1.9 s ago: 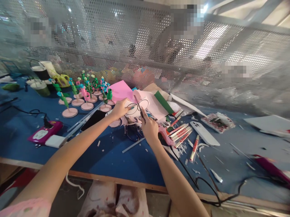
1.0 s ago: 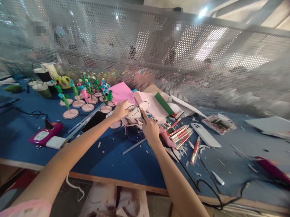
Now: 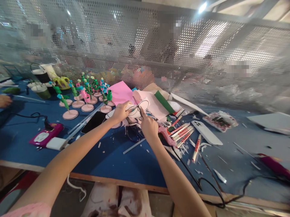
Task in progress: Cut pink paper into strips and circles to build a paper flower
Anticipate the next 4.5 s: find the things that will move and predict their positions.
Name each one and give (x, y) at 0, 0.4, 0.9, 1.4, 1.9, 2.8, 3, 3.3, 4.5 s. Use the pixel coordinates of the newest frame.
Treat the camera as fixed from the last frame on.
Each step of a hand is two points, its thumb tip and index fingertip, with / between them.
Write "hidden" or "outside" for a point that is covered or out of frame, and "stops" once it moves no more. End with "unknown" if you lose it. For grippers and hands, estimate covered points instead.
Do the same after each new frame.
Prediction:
left hand: (131, 110)/(132, 105) (130, 110)/(130, 105) (129, 109)/(129, 106) (129, 109)/(128, 105) stops

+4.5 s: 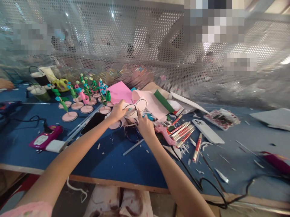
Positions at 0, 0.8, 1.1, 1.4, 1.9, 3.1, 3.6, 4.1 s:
red-handled scissors: (138, 116) (138, 118) (137, 118) (138, 119) (137, 119) (138, 119) (141, 115) (146, 108)
paper sheet with drawn circles: (130, 110) (130, 111) (130, 111) (130, 111) (131, 111) (112, 112) stops
paper cutout with one black circle: hidden hidden hidden hidden hidden (137, 108) (129, 94) (128, 106)
left hand: (127, 109)/(125, 104) (127, 109)/(124, 103) (126, 109)/(123, 103) (126, 109)/(124, 104) (128, 109)/(125, 104) (138, 103)/(138, 95) (125, 93)/(122, 90) (127, 106)/(122, 97)
right hand: (141, 121)/(139, 109) (140, 122)/(139, 113) (141, 123)/(140, 115) (141, 123)/(139, 116) (140, 121)/(139, 116) (142, 122)/(139, 116) (144, 122)/(142, 111) (142, 112)/(142, 113)

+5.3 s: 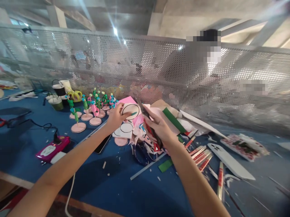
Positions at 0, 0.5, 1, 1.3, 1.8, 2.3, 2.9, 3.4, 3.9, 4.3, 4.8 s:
red-handled scissors: (149, 121) (147, 124) (147, 124) (147, 122) (148, 126) (149, 127) (148, 128) stops
left hand: (133, 113)/(128, 109) (128, 109)/(124, 102) (132, 112)/(127, 107) (131, 110)/(125, 107) (133, 113)/(127, 109) (135, 116)/(130, 111) (133, 115)/(128, 111) (133, 115)/(127, 112) (133, 116)/(127, 113) (133, 118)/(128, 116) unknown
right hand: (142, 117)/(144, 105) (141, 118)/(142, 106) (138, 117)/(147, 120) (137, 119)/(146, 123) (139, 119)/(146, 128) (140, 118)/(149, 127) (138, 119)/(145, 127) (137, 121)/(144, 127) (137, 121)/(146, 129) (138, 121)/(147, 129) (137, 121)/(144, 127)

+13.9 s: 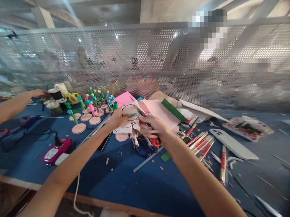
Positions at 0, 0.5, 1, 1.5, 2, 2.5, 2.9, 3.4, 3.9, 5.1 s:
paper cutout with one black circle: (130, 113) (132, 115) (134, 117) (136, 120) (130, 111) (131, 112) (132, 113) (130, 111) stops
right hand: (135, 116)/(142, 122) (135, 115)/(143, 122) (135, 117)/(140, 122) (141, 111)/(147, 116) (137, 116)/(145, 121) (136, 116)/(144, 123) (137, 116)/(144, 122) (136, 117)/(144, 123) (135, 117)/(143, 123) (137, 113)/(145, 118)

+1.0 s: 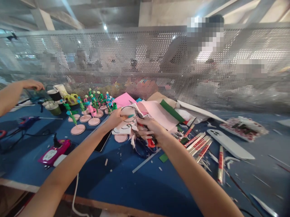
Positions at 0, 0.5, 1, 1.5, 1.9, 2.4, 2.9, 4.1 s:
paper cutout with one black circle: (132, 118) (134, 121) (129, 112) (130, 113) (131, 114) (129, 112) stops
right hand: (134, 118)/(139, 123) (140, 112)/(146, 117) (136, 116)/(143, 122) (135, 116)/(143, 123) (136, 117)/(143, 122) (134, 118)/(142, 124) (134, 118)/(142, 123) (136, 113)/(144, 118)

